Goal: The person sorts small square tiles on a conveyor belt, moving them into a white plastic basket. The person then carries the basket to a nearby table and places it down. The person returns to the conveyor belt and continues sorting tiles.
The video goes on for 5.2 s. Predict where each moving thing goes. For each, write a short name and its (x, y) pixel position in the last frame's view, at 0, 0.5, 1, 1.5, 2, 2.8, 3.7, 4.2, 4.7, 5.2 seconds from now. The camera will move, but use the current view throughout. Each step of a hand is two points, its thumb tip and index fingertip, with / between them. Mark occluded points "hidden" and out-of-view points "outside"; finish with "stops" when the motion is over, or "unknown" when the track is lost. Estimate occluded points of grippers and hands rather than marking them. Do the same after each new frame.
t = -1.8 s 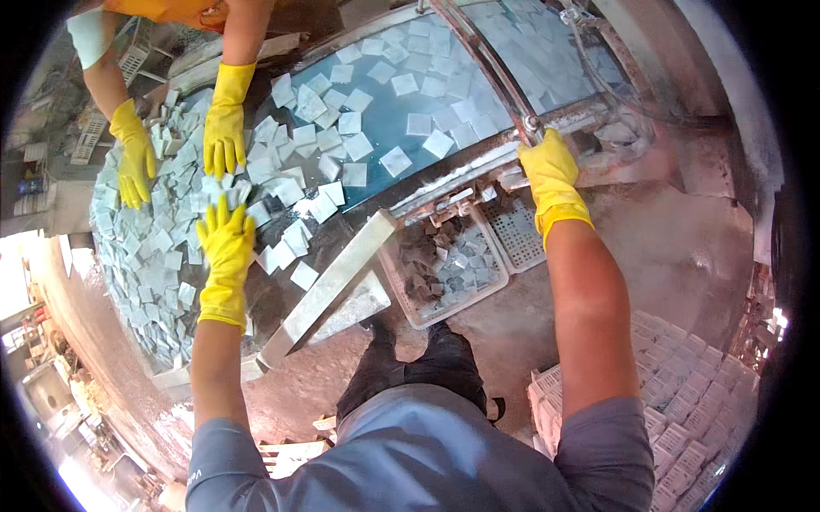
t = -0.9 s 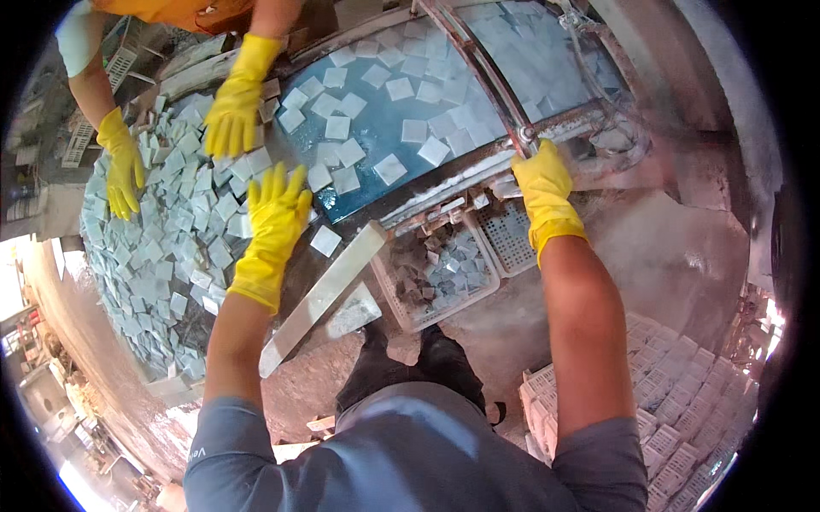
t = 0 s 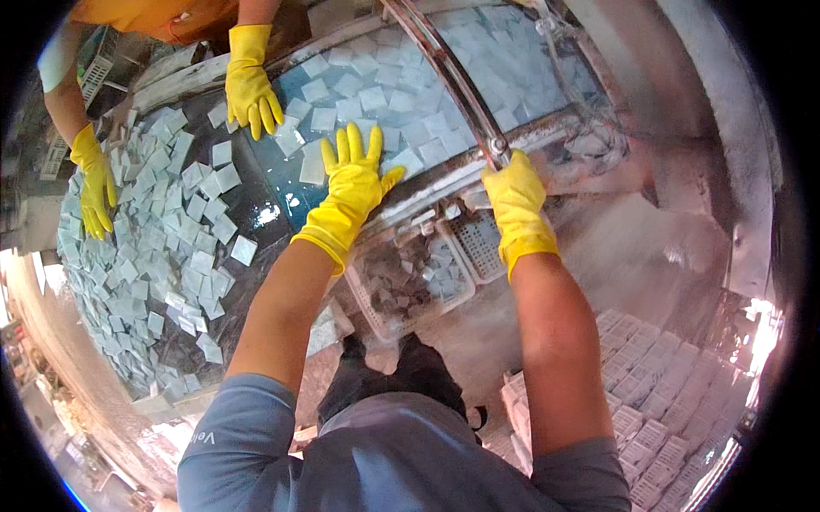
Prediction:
left hand: (398, 169)/(376, 127) (340, 165)/(312, 124) (415, 164)/(400, 126) (336, 208)/(340, 169) (413, 183)/(404, 149) (376, 170)/(341, 150) (347, 137)/(323, 110) (400, 195)/(388, 156) (361, 152)/(363, 144) (310, 160)/(308, 143)

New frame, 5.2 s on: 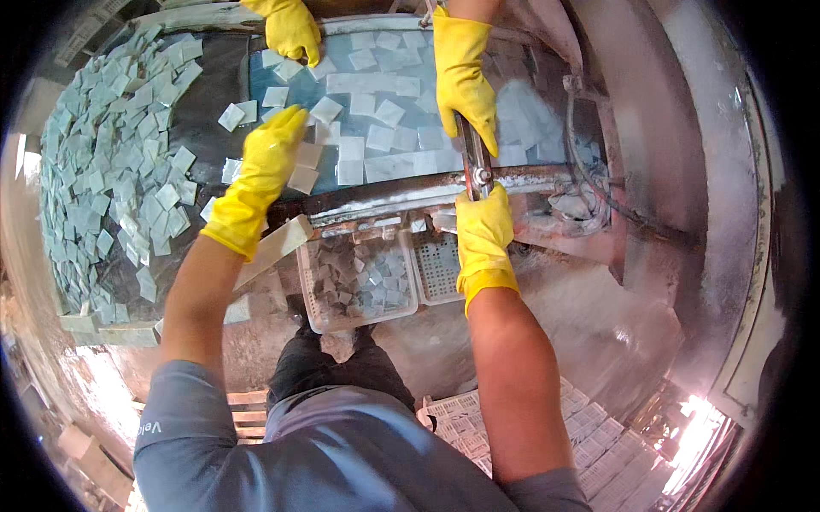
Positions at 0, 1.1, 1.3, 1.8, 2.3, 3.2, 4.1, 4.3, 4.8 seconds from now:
left hand: (300, 133)/(303, 116) (333, 179)/(327, 155) (328, 171)/(327, 159) (286, 138)/(277, 131) (315, 161)/(306, 156) (376, 169)/(377, 126) (416, 141)/(401, 97) (433, 176)/(426, 131) (378, 184)/(374, 141)
right hand: (464, 193)/(490, 185) (465, 191)/(492, 185) (466, 192)/(495, 186) (465, 193)/(491, 188) (463, 191)/(488, 186) (456, 189)/(487, 185) (449, 193)/(482, 187) (446, 194)/(479, 189) (453, 191)/(484, 189)

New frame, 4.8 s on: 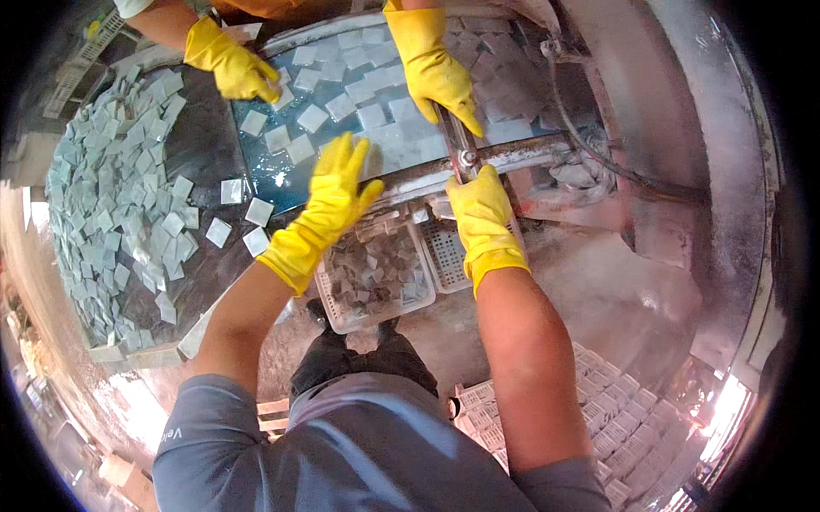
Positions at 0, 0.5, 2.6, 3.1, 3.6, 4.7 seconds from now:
left hand: (374, 181)/(363, 140) (371, 112)/(336, 85) (290, 269)/(292, 243) (281, 199)/(266, 152) (381, 189)/(356, 143) (339, 170)/(320, 136)

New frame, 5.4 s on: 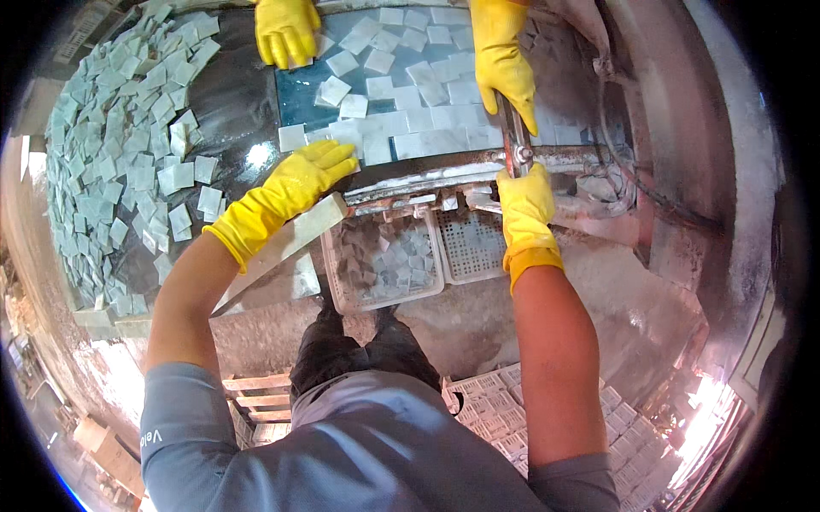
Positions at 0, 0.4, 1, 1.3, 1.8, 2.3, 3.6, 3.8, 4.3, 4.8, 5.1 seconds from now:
left hand: (330, 180)/(353, 162) (364, 166)/(376, 139) (335, 125)/(331, 112) (348, 114)/(339, 103) (327, 103)/(325, 99) (363, 181)/(376, 161) (359, 151)/(353, 108) (334, 140)/(333, 104) (330, 118)/(331, 97) (337, 118)/(342, 98) (326, 169)/(348, 125)

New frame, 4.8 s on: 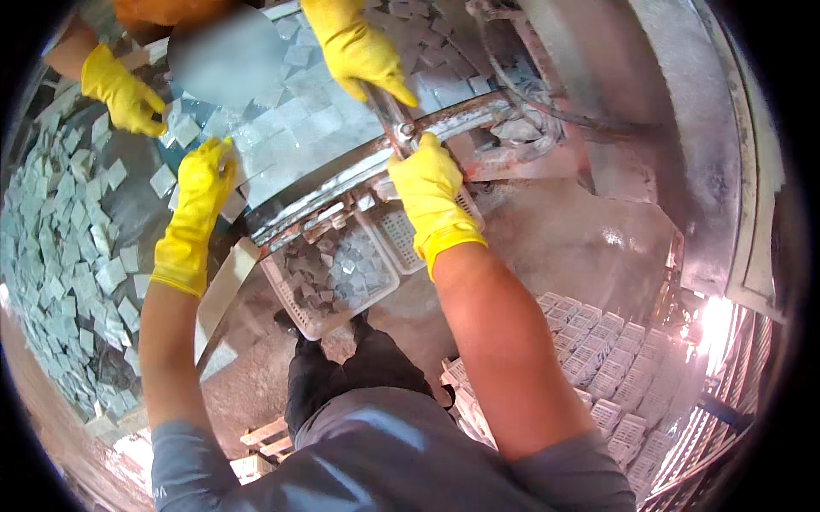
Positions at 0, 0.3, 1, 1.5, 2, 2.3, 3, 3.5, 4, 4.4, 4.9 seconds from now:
left hand: (230, 162)/(229, 140) (236, 215)/(239, 166) (292, 173)/(286, 130) (314, 193)/(308, 142) (213, 231)/(186, 210) (273, 206)/(230, 186) (321, 134)/(289, 104) (328, 141)/(289, 112) (330, 143)/(291, 114) (331, 144)/(291, 115) (336, 136)/(299, 106)
right hand: (392, 154)/(423, 143) (394, 157)/(426, 142) (401, 164)/(429, 148) (395, 161)/(422, 143) (383, 159)/(411, 146) (380, 158)/(409, 145) (372, 160)/(408, 135) (426, 18)/(444, 7) (442, 19)/(452, 16) (438, 17)/(446, 7) (432, 55)/(449, 38)

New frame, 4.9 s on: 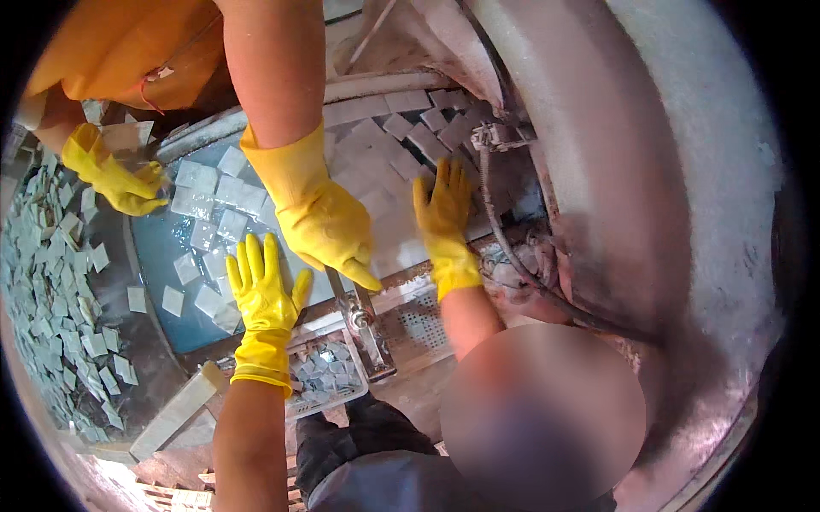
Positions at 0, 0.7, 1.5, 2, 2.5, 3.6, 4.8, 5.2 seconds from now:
left hand: (304, 271)/(268, 235) (321, 255)/(284, 222) (199, 305)/(167, 276) (238, 303)/(188, 270) (121, 309)/(111, 291) (169, 284)/(152, 263) (239, 285)/(201, 249) (229, 304)/(215, 280)
right hand: (423, 176)/(445, 155) (343, 316)/(372, 296) (356, 301)/(385, 288) stops

